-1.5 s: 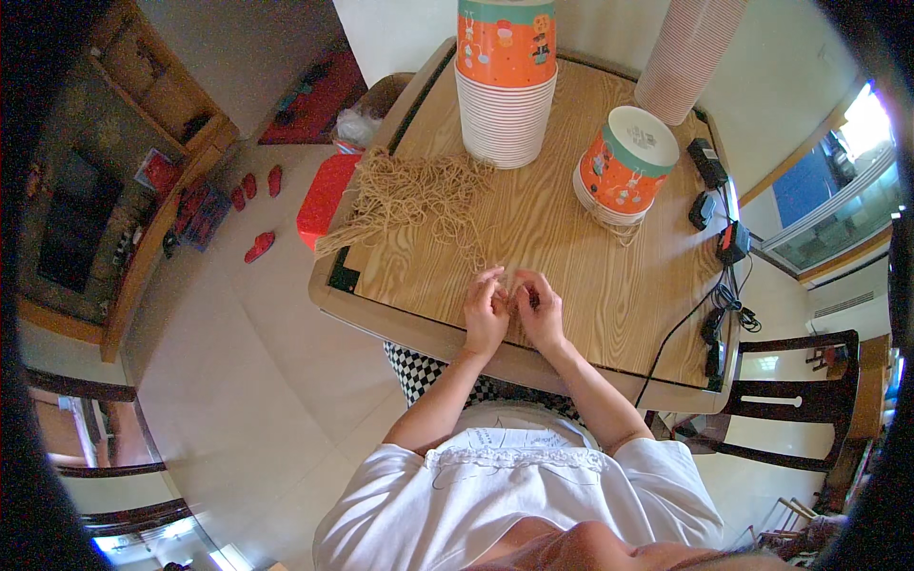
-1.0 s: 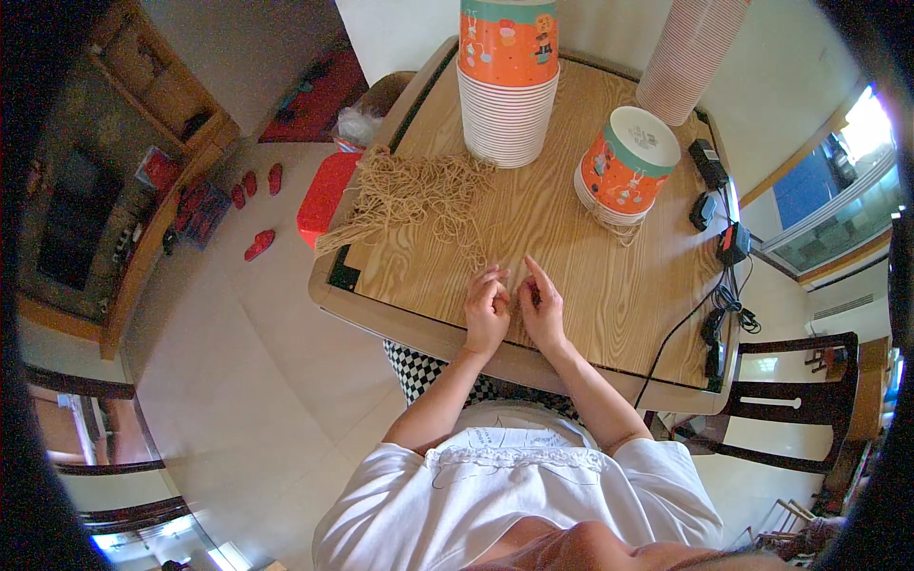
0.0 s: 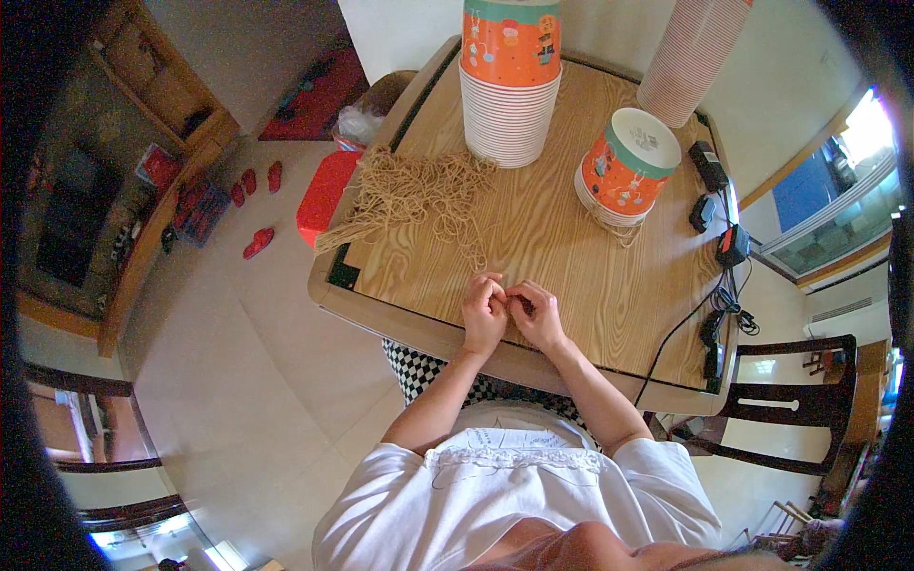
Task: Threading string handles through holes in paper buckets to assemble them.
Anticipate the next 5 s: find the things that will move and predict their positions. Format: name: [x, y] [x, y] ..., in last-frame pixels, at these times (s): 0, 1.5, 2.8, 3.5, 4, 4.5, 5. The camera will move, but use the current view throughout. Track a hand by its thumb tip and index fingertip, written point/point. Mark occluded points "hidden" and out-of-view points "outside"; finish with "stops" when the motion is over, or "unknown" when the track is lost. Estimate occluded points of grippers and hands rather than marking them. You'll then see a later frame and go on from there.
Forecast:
left hand: [492, 300]/[496, 298] [500, 293]/[506, 293] [562, 252]/[558, 244] [602, 214]/[596, 209] [598, 212]/[592, 206] [603, 215]/[598, 212] [601, 214]/[598, 215]
right hand: [514, 300]/[510, 294] [491, 486]/[485, 480] [662, 141]/[663, 127] [646, 156]/[648, 144] stops

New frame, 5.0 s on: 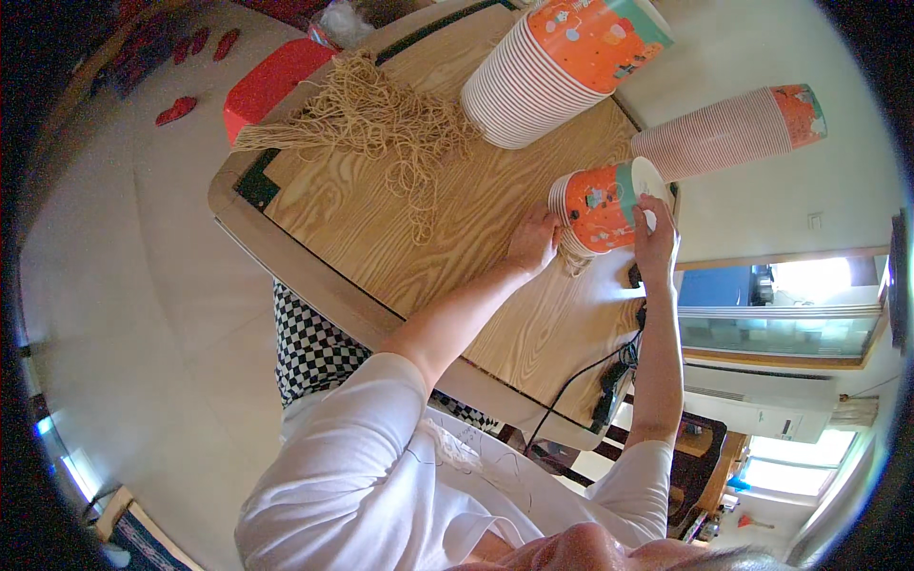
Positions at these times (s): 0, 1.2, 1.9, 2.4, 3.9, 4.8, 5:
orange Halloween paper bucket: [598, 43] [598, 43] [598, 43] [603, 23] [608, 21] [485, 322] [487, 315]
left hand: [556, 232]/[552, 231] [565, 236]/[569, 218] [509, 316]/[517, 306] [534, 261]/[534, 254] [543, 112]/[557, 88] [468, 312]/[461, 253] [453, 274]/[441, 231]
right hand: [640, 209]/[643, 202] [636, 205]/[639, 196] [665, 133]/[678, 114] [642, 43]/[651, 21] [662, 25]/[663, 17] [521, 307]/[508, 298] [531, 272]/[517, 269]

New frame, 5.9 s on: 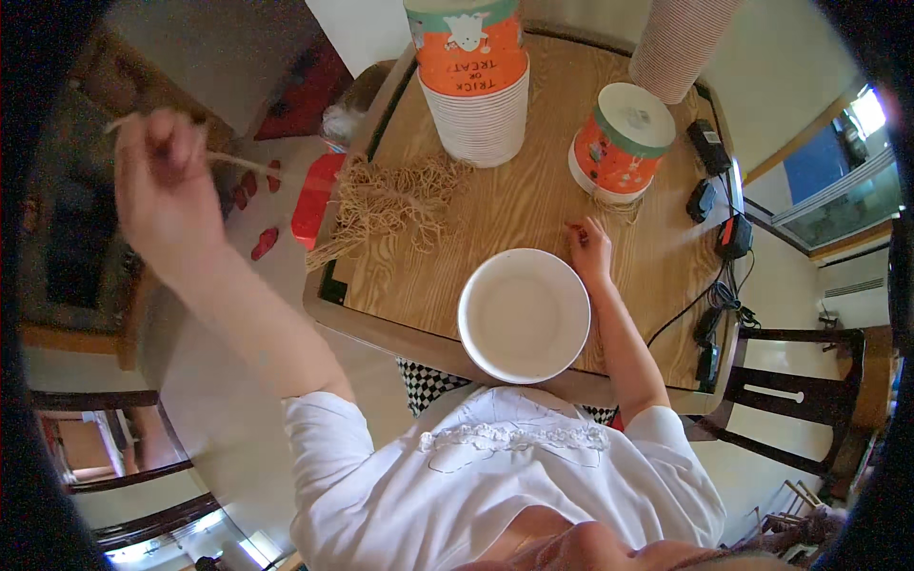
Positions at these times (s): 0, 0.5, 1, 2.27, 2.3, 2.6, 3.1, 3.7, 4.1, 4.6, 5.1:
orange Halloween paper bucket: [523, 315] [523, 315] [525, 321] [522, 320] [522, 320] [522, 320] [522, 322] [520, 321] [493, 325] stops
tan twine string: [240, 163] [424, 266] stops
left hand: [152, 132]/[168, 131] [491, 278]/[489, 271] [509, 280]/[504, 271] [513, 280]/[511, 273] [513, 280]/[512, 272] [510, 274]/[508, 271] [510, 268]/[508, 268] [503, 278]/[499, 273] [494, 275]/[491, 268] stops
right hand: [577, 233]/[575, 227] [555, 257]/[553, 229] [538, 267]/[544, 259] [536, 270]/[542, 263] [535, 268]/[542, 262] [535, 269]/[541, 257] [534, 267]/[538, 256] [530, 252]/[530, 237] [521, 265]/[519, 249] [523, 267]/[522, 253] [516, 252]/[509, 244]

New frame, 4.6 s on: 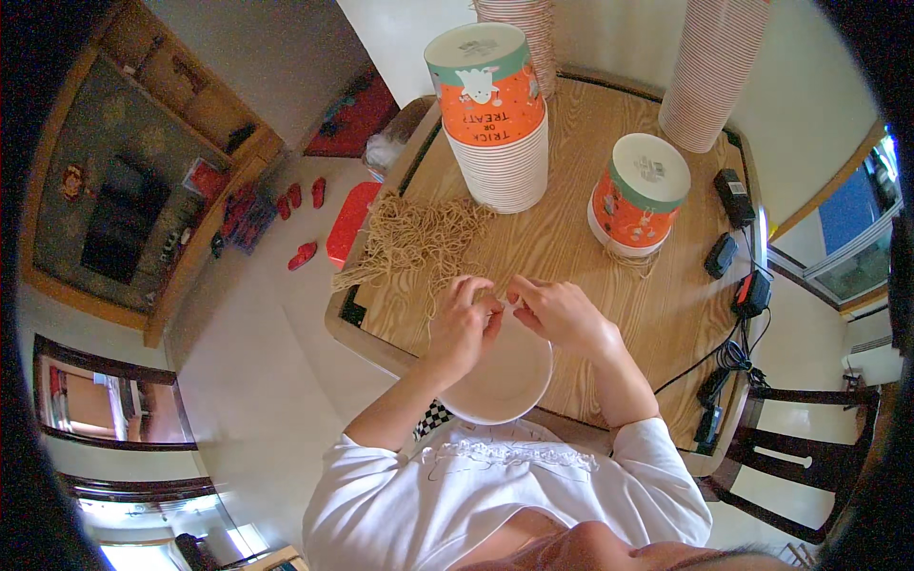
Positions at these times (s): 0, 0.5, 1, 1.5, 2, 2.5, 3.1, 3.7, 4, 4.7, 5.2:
orange Halloween paper bucket: [494, 364] [494, 361] [493, 364] [494, 363] [537, 383] [521, 388] [521, 390] [523, 391] [526, 389] [526, 405] [516, 409]
tan twine string: [433, 305] [432, 306] [431, 307] [431, 305] [431, 307] [428, 313] [430, 314] [430, 317] [428, 312] [427, 335] [430, 345]
left hand: [495, 317]/[495, 307] [498, 315]/[496, 309] [497, 315]/[491, 312] [497, 314]/[492, 313] [503, 327]/[496, 323] [511, 316]/[513, 317] [510, 317]/[510, 318] [503, 332]/[501, 326] [492, 332]/[492, 330] [507, 334]/[511, 329] [509, 350]/[511, 342]
right hand: [522, 312]/[523, 298] [517, 297]/[512, 289] [515, 299]/[504, 295] [513, 302]/[504, 297] [521, 306]/[525, 299] [523, 303]/[516, 286] [524, 311]/[528, 305] [518, 309]/[521, 301] [518, 317]/[517, 313] [523, 318]/[523, 317] [527, 329]/[529, 326]

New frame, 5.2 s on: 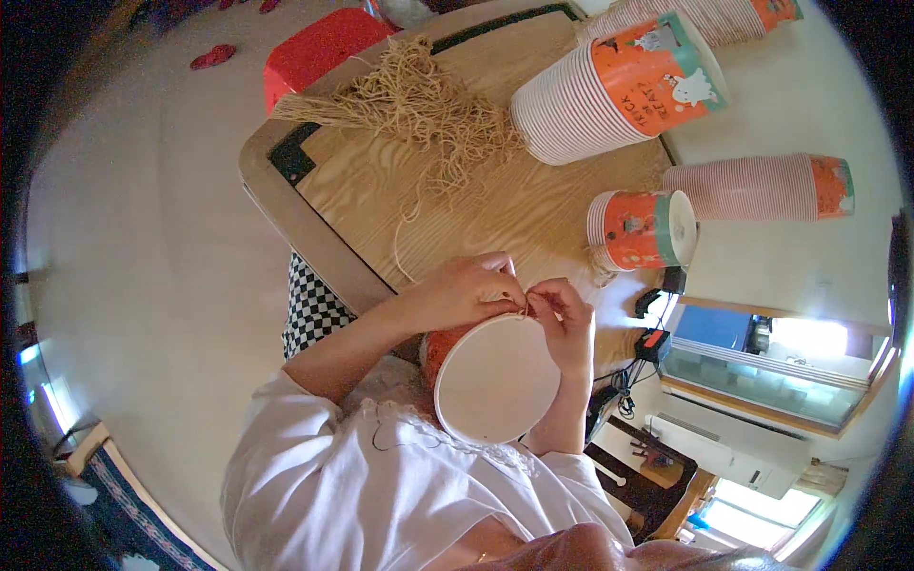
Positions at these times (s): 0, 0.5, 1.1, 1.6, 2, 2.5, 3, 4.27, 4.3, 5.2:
left hand: [516, 315]/[519, 306] [528, 308]/[526, 307] [527, 306]/[525, 307] [522, 304]/[525, 303] [523, 312]/[525, 314] [519, 294]/[521, 295] [512, 284]/[513, 283] [513, 304]/[512, 293] [515, 305]/[514, 293] [510, 288]/[511, 281]
right hand: [532, 297]/[534, 295] [534, 310]/[538, 307] [530, 315]/[541, 310] [527, 314]/[536, 308] [526, 317]/[535, 312] [532, 308]/[533, 304] [520, 304]/[517, 302] [525, 308]/[522, 310] [525, 308]/[522, 309] [519, 290]/[527, 285]

